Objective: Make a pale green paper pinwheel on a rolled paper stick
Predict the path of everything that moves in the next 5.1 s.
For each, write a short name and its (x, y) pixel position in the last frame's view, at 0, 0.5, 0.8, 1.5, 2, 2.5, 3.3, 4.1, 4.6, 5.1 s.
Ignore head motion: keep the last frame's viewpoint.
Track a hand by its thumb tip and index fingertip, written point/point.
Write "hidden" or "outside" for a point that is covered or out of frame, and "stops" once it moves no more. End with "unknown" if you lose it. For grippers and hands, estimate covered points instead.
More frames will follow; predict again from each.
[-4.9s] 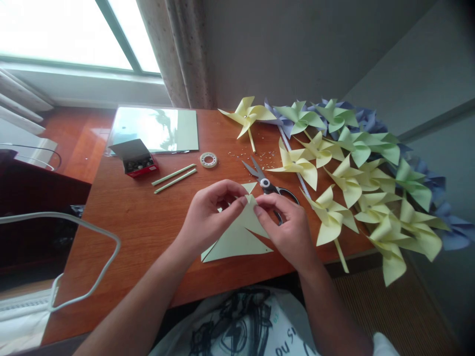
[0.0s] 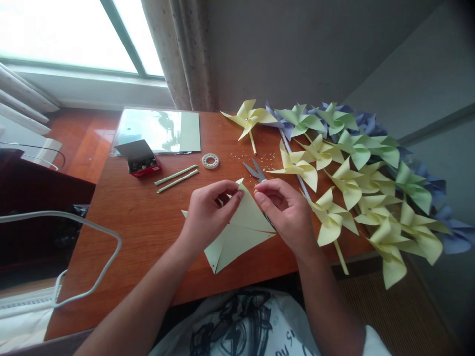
left hand: (244, 196)/(242, 198) (249, 199)/(249, 202) stops
right hand: (258, 195)/(256, 191) (253, 194)/(247, 195) (255, 197)/(245, 196) (254, 194)/(249, 194) (251, 195)/(250, 199) (252, 196)/(251, 200) (253, 197)/(252, 200) (257, 199)/(253, 202) stops

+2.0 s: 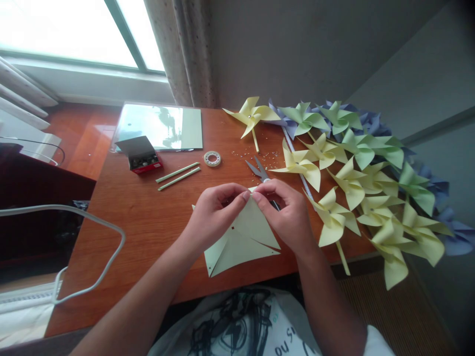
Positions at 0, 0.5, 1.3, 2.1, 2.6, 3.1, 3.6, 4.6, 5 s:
pale green paper square with diagonal cuts: (232, 228) (232, 228) (233, 229) (232, 228) (233, 227) (233, 227) (234, 226) (238, 226) (242, 228)

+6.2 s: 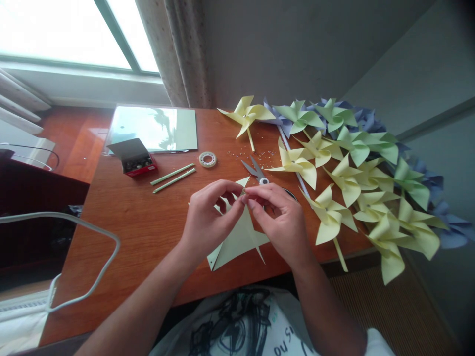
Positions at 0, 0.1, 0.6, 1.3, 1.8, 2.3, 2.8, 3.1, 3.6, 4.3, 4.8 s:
scissors with black and white handles: (263, 183) (263, 183) (263, 183) (263, 183) (263, 183) (264, 184) (263, 184) (281, 189) (263, 200) (262, 200) (265, 193)
right hand: (250, 201)/(242, 194) (250, 200)/(243, 195) (252, 193)/(250, 196) (251, 195)/(250, 197) (252, 196)/(251, 200) (271, 208)/(273, 191) (274, 207)/(276, 191) (272, 216)/(277, 188) (265, 219)/(270, 191) (267, 217)/(270, 192) (261, 215)/(266, 193)

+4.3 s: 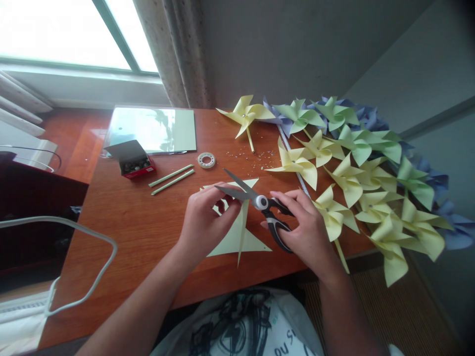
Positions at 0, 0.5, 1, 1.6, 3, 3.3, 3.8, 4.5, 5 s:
pale green paper square with diagonal cuts: (234, 222) (234, 222) (223, 222) (224, 229) (227, 233) (227, 234) (231, 237) (256, 205) (246, 205)
scissors with black and white handles: (261, 202) (264, 194) (263, 178) (262, 181) stops
left hand: (237, 202)/(247, 198) (240, 198)/(243, 200) (242, 197)/(238, 198) (248, 200)/(236, 201) (247, 201)/(245, 204) (248, 204)/(249, 208) (247, 206)/(250, 211) (237, 194)/(239, 187) (236, 187)/(228, 192)
right hand: (266, 219)/(269, 193) (260, 217)/(265, 195) (269, 205)/(273, 185) (270, 201)/(273, 185) (255, 211)/(249, 210) (255, 210)/(253, 210) (259, 205)/(260, 210) (301, 200)/(300, 205) (292, 204)/(291, 207)

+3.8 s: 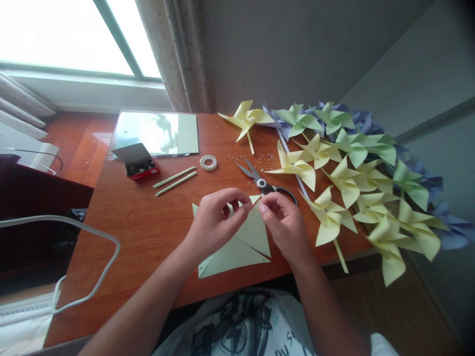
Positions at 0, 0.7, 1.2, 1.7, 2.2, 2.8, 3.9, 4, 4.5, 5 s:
pale green paper square with diagonal cuts: (233, 235) (257, 205) (248, 204) (231, 216) (234, 224) stops
left hand: (249, 206)/(251, 210) (239, 194)/(240, 187) (239, 187)/(231, 192) (237, 192)/(235, 193) (246, 206)/(247, 209) (252, 204)/(250, 209) (254, 202)/(249, 209) (254, 203)/(249, 210) (252, 201)/(248, 203) (254, 202)/(248, 204)
right hand: (260, 205)/(261, 210) (301, 200)/(299, 204) (292, 203)/(291, 206) (284, 199)/(283, 199) (259, 193)/(259, 190) (257, 200)/(253, 202) stops

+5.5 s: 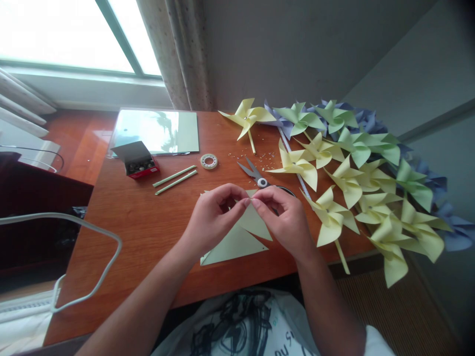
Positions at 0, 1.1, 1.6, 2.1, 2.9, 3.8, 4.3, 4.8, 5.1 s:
left hand: (255, 202)/(248, 205) (252, 204)/(248, 207) (249, 204)/(250, 207) (251, 203)/(250, 207) (247, 202)/(247, 205) stops

